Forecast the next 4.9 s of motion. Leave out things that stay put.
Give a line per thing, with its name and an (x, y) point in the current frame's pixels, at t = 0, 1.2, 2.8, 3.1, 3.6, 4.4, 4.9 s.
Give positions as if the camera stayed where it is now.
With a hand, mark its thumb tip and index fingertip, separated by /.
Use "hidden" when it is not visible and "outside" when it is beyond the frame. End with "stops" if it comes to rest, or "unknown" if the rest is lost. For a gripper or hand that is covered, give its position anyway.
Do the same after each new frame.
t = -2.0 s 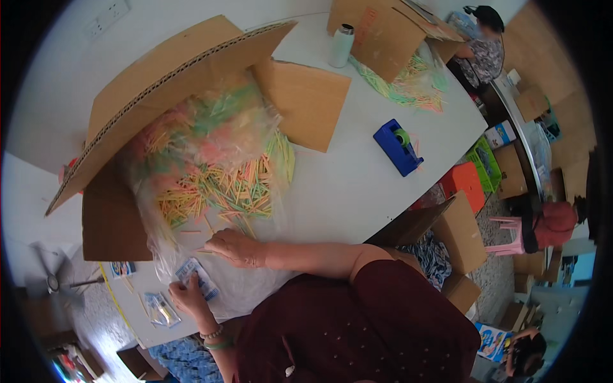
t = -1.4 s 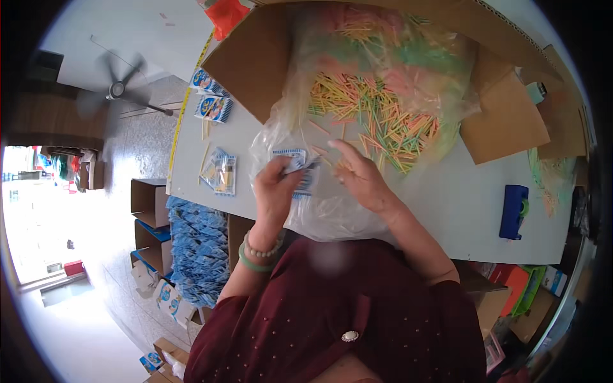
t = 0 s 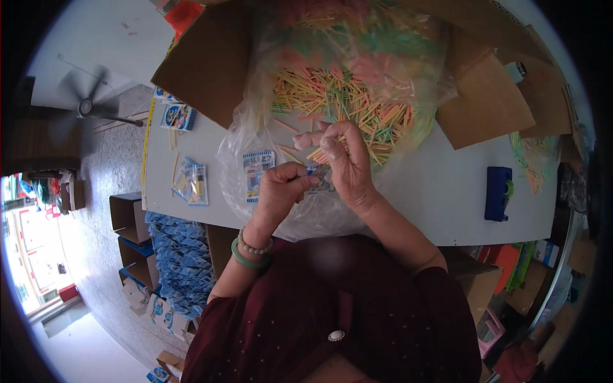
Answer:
small blue and clear packet: (319, 179) (309, 185) (194, 188) stops
bunch of colored sticks: (324, 153) (314, 174) hidden hidden hidden hidden hidden
bunch of colored sticks: hidden hidden hidden hidden (385, 108) (342, 145) (314, 169)
left hand: (312, 180)/(308, 184) (304, 168)/(313, 165) (228, 170)/(221, 155) (343, 208)/(356, 197) (344, 209)/(355, 198) (314, 168)/(306, 144) (263, 169)/(245, 174)
right hand: (330, 138)/(327, 137) (315, 187)/(312, 159) (387, 146)/(382, 138) (388, 125)/(383, 113) (377, 108)/(378, 100) (300, 169)/(300, 159) (306, 169)/(305, 159)

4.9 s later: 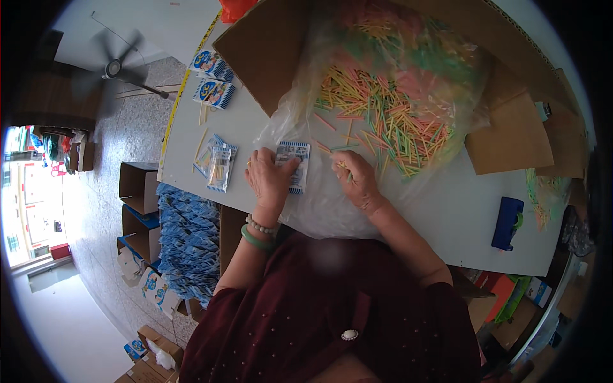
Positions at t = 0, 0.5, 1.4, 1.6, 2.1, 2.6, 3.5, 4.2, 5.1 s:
small blue and clear packet: (292, 167) (279, 170) (332, 174) (332, 173) (344, 183) (341, 185) (334, 172) (327, 174) (237, 162)
bunch of colored sticks: (344, 169) (351, 171) (348, 162) (355, 164) (355, 154) (353, 165) (341, 158) hidden hidden
left hand: (291, 161)/(273, 163) (267, 160)/(265, 158) (328, 169)/(322, 175) (322, 170)/(317, 175) (338, 176)/(337, 177) (336, 174)/(338, 173) (324, 159)/(334, 163) (324, 178)/(327, 166) (317, 178)/(321, 168)
right hand: (337, 167)/(337, 158) (341, 166)/(341, 159) (337, 169)/(338, 162) (345, 163)/(346, 161) (358, 139)/(356, 139) (360, 151)/(359, 153) (360, 164)/(358, 139) (343, 176)/(338, 166) (422, 153)/(423, 141)

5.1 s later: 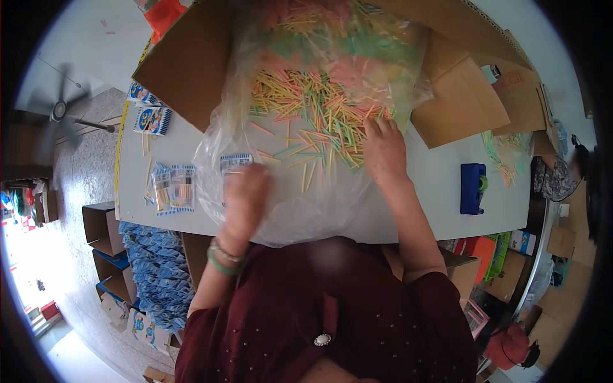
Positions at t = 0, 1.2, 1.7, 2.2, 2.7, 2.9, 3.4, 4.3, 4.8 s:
small blue and clear packet: (235, 170) (235, 170) (235, 170) (235, 170) (235, 170) (238, 180) (231, 180) (288, 196) (262, 212)
bunch of colored sticks: hidden (340, 124) (276, 171) (282, 174) (289, 177) (284, 176) (298, 178) (288, 182) (287, 154)
left hand: (265, 187)/(266, 176) (312, 202)/(316, 195) (274, 168)/(268, 147) (286, 170)/(279, 151) (240, 176)/(230, 166) (238, 172)/(219, 173) (216, 170)/(212, 176) (282, 200)/(283, 194) (262, 202)/(264, 203)
right hand: (368, 140)/(367, 128) (344, 132)/(349, 130) (277, 173)/(275, 161) (276, 173)/(279, 166) (291, 174)/(289, 169) (288, 177)/(286, 170) (290, 175)/(289, 161) (286, 177)/(284, 165) (293, 157)/(293, 152)

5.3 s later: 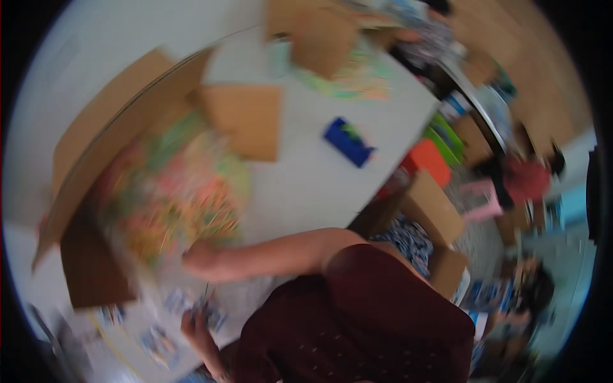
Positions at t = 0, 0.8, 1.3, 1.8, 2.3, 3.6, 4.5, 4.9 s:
small blue and clear packet: (210, 314) (199, 307) (193, 293) (192, 301) (185, 301) (197, 293) (196, 302) (195, 295)
bunch of colored sticks: hidden hidden hidden (195, 253) (203, 255) (191, 280) (199, 286) hidden
left hand: (200, 313)/(201, 311) (187, 298)/(183, 289) (187, 289)/(178, 279) (196, 295)/(194, 291) (187, 291)/(187, 284) (206, 288)/(207, 289) (193, 292)/(194, 283) (200, 297)/(195, 285)
right hand: (198, 267)/(198, 263) (189, 262)/(191, 257) (177, 284)/(182, 279) (197, 258)/(196, 255) (200, 260)/(195, 255) (186, 274)/(187, 270) (209, 286)/(194, 277) (206, 279)/(203, 278)

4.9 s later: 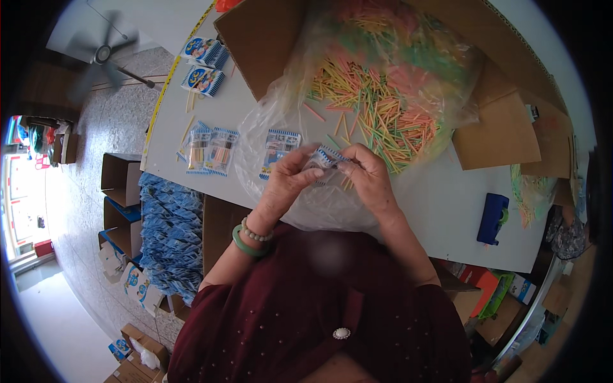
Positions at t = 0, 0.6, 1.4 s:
small blue and clear packet: (328, 165) (261, 165) (217, 152)
left hand: (317, 168)/(323, 156) (252, 155)/(252, 160) (321, 217)/(336, 215)

